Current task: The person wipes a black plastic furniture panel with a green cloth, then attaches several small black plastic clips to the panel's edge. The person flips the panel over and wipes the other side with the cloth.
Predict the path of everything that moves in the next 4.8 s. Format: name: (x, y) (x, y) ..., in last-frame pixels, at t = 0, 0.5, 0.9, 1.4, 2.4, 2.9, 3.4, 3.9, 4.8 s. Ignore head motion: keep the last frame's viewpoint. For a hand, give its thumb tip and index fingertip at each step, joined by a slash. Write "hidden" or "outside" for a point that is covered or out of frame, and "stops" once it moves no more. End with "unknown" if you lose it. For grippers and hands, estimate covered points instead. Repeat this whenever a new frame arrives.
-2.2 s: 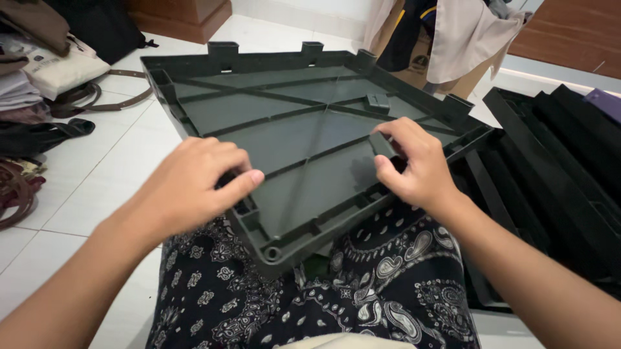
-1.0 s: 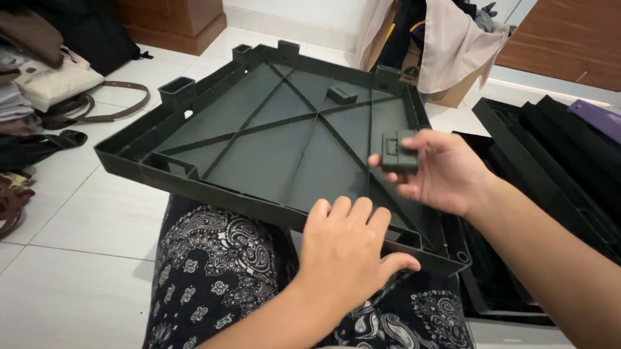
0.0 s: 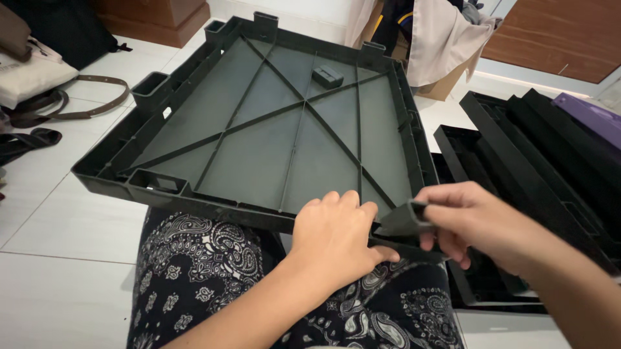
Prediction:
black plastic furniture panel: (289, 131) (288, 129) (287, 129) (289, 126) (293, 128) (298, 128) (319, 137) (314, 145) (327, 136)
small black plastic clip: (406, 220) (402, 226) (402, 228) (392, 229) (390, 229) (428, 207) (472, 193) hidden hidden
small black plastic clip: (327, 77) (327, 77) (327, 77) (327, 77) (327, 77) (327, 77) (327, 77) (340, 92) (291, 211)
left hand: (395, 264)/(365, 226) (396, 265)/(365, 224) (395, 265)/(364, 225) (392, 262)/(362, 224) (374, 260)/(364, 219) (261, 220)/(230, 180) (318, 221)/(272, 202) (325, 262)/(287, 238) (305, 251)/(271, 212)
right hand: (422, 212)/(415, 224) (413, 219)/(425, 232) (414, 227)/(425, 235) (407, 228)/(423, 233) (391, 257)/(378, 203) (428, 233)/(424, 208) (403, 148)/(396, 127) (344, 100)/(355, 83) (318, 185)/(293, 176)

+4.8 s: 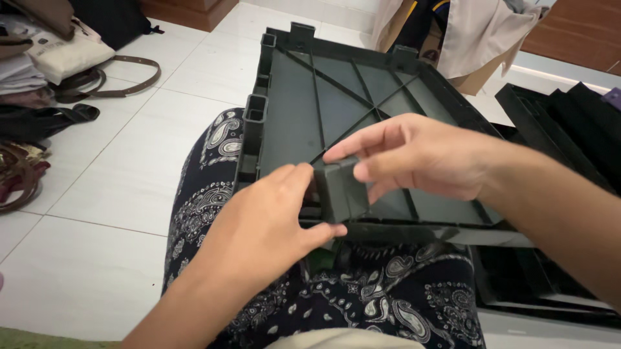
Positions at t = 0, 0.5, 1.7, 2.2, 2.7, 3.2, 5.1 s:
black plastic furniture panel: (369, 121) (382, 123) (379, 127) (379, 125) (381, 126) (382, 131) (321, 70)
small black plastic clip: (343, 190) (326, 179) (317, 197) (308, 200) (301, 198) (302, 175) hidden
left hand: (340, 233)/(307, 194) (347, 227)/(317, 144) (278, 152)/(305, 134) (269, 143)/(303, 131) (264, 142)/(295, 125) (244, 144)/(276, 115) (258, 140)/(274, 173)
right hand: (359, 170)/(331, 160) (336, 187)/(323, 135) (349, 251)/(339, 158) (348, 250)/(313, 167) (339, 248)/(301, 185) (333, 216)/(318, 169) unknown

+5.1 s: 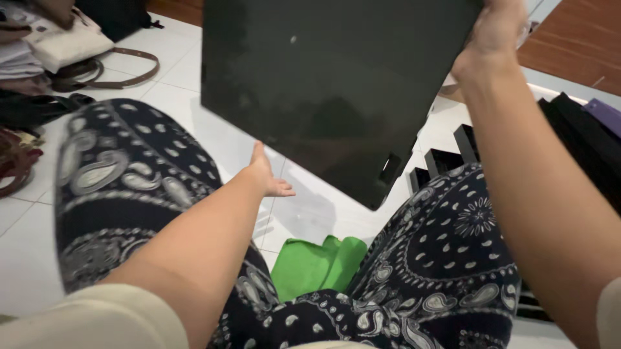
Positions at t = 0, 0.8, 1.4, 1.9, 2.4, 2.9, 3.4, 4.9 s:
black plastic furniture panel: (325, 73) (308, 143) (300, 164) (300, 164) (295, 153) (306, 160) (315, 157) (312, 160)
green cloth: (315, 267) (315, 267) (315, 267) (315, 267) (315, 267) (315, 267) (336, 269) (343, 181)
left hand: (257, 141)/(272, 174) (234, 186)/(251, 212) (230, 195)/(240, 227) (235, 192)/(248, 219) (254, 177)/(268, 200) (287, 199)/(294, 217) (303, 203)/(311, 226) (317, 220)/(302, 210)

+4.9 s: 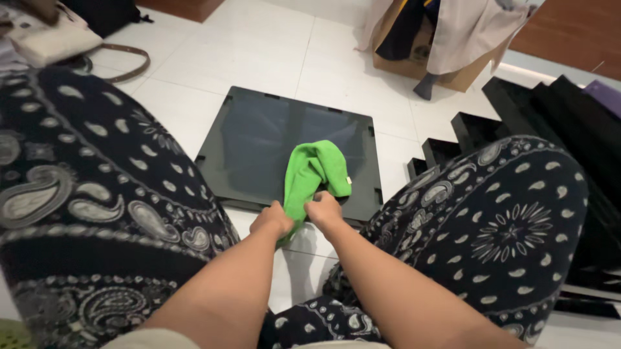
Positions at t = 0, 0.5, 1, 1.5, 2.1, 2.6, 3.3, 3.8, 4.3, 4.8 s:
green cloth: (312, 179) (304, 190) (329, 171) (320, 193) (332, 207) (323, 212) (309, 223) (343, 219) (341, 221) (301, 208)
left hand: (292, 219)/(277, 208) (301, 210)/(289, 199) (297, 174)/(292, 164) (264, 212)/(258, 171) (270, 214)/(255, 169) (271, 212)/(253, 169) (274, 210)/(253, 168) (276, 209)/(255, 170) (274, 210)/(254, 171) (281, 177)/(268, 161)
right hand: (309, 204)/(316, 196) (308, 183)/(328, 157) (321, 162)/(335, 148) (294, 184)/(313, 165) (311, 195)/(328, 180) (307, 210)/(307, 195) (301, 219)/(295, 211) (333, 196)/(355, 188) (342, 198)/(359, 189) (280, 200)/(287, 182)

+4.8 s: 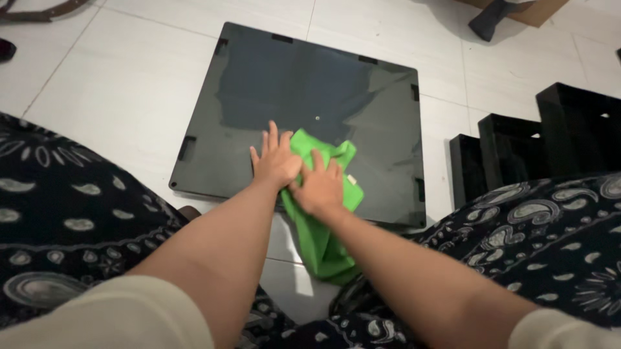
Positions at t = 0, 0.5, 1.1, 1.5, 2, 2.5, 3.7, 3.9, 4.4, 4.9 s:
green cloth: (322, 199) (372, 189) (401, 146) (328, 143) (399, 131) (335, 126) (338, 107) (400, 120) (282, 99) (281, 107)
left hand: (298, 154)/(281, 131) (294, 153)/(285, 133) (293, 153)/(293, 124) (293, 158)/(285, 128) (293, 162)/(286, 131) (298, 163)/(288, 131) (301, 161)/(280, 129) (304, 160)/(283, 128) (309, 165)/(289, 134) (309, 166)/(289, 136)
right hand: (296, 183)/(304, 159) (350, 163)/(359, 142) (382, 112)/(394, 99) (302, 131)/(300, 110) (375, 100)/(389, 86) (303, 110)/(308, 86) (311, 83)/(319, 65) (379, 83)/(395, 72) (247, 96)/(240, 75) (239, 100)/(240, 84)

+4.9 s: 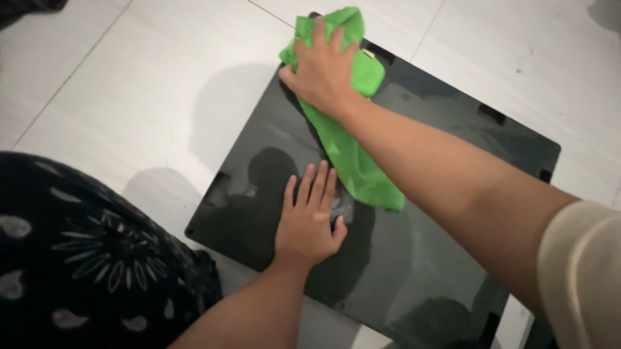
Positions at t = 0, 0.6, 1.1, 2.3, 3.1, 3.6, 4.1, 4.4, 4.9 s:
green cloth: (342, 105) (277, 144) (280, 155) (374, 173) (329, 262) (256, 273) (383, 315) (270, 283) (325, 299)
left hand: (338, 219)/(330, 170) (340, 219)/(329, 189) (338, 222)/(337, 182) (320, 177)/(315, 135) (249, 121)/(226, 96) (240, 126)/(215, 105) (246, 136)/(212, 104) (260, 168)/(218, 99) (272, 185)/(264, 132)
right hand: (290, 75)/(300, 50) (244, 197)/(208, 185) (237, 213)/(206, 189) (345, 159)/(358, 128) (298, 251)/(322, 219) (207, 287)/(216, 235) (370, 274)/(411, 260) (257, 286)/(260, 248) (295, 278)/(328, 240)

